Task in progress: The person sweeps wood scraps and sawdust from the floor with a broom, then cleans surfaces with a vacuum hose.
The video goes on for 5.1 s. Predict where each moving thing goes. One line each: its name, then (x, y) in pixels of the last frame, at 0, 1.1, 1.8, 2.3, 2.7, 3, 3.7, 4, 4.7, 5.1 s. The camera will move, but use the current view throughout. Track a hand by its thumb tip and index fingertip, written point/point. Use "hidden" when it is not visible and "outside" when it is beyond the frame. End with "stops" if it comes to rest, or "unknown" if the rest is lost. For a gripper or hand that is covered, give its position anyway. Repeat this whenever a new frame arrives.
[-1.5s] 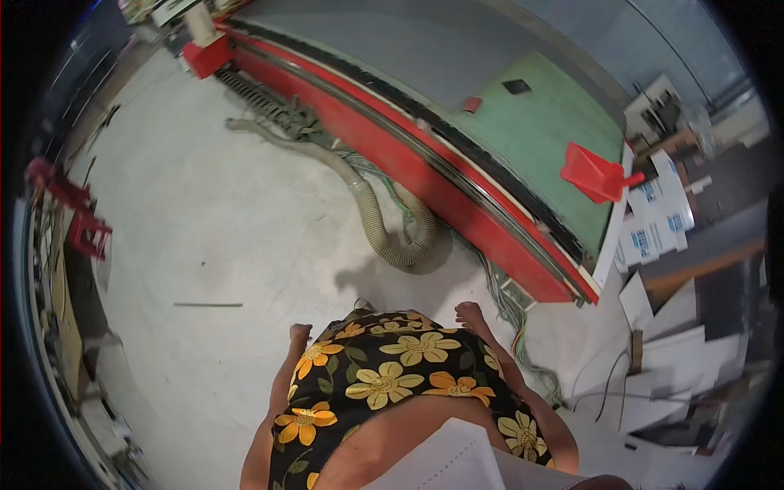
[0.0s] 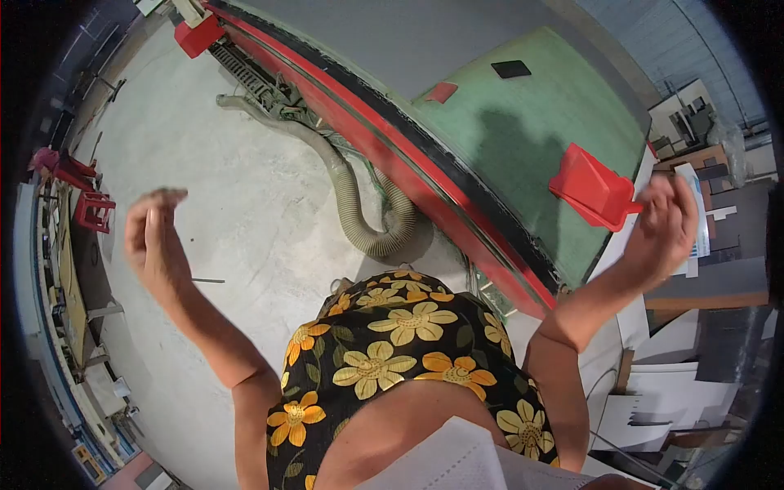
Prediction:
left hand: (155, 207)/(163, 200) (278, 379)/(285, 374) (308, 392)/(313, 387) (334, 414)/(338, 409) (333, 417)/(335, 412) (322, 408)/(324, 403) (295, 352)/(291, 351) (296, 329)/(292, 316) (299, 318)/(299, 303) (284, 345)/(290, 330)
right hand: (676, 208)/(678, 176) (406, 286)/(408, 275) (400, 278)/(397, 266) (391, 276)/(388, 266) (388, 278)/(386, 268) (396, 279)/(393, 270) (400, 271)/(401, 262) (397, 275)/(397, 263) (389, 280)/(393, 269) (331, 282)/(329, 276)

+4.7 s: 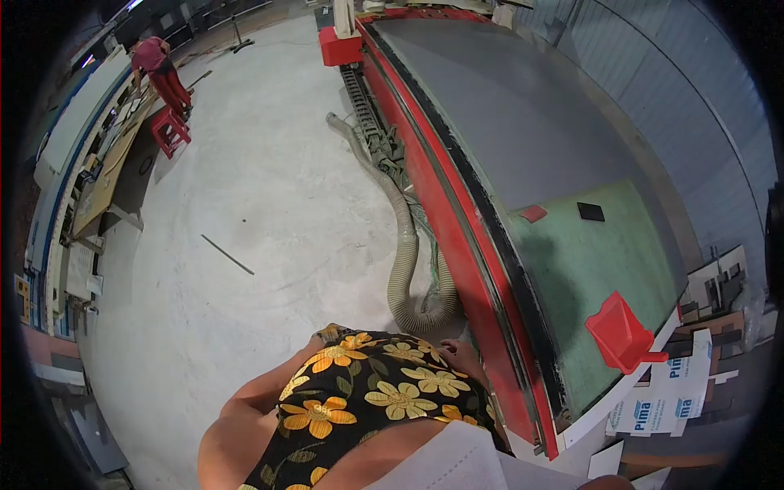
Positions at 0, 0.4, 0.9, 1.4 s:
left hand: (345, 345)/(350, 333) (327, 361)/(336, 352) (311, 371)/(317, 361) (305, 361)/(304, 348)
right hand: (440, 350)/(444, 343) (389, 330)/(386, 324) (374, 326)/(370, 326) (381, 322)/(379, 321)

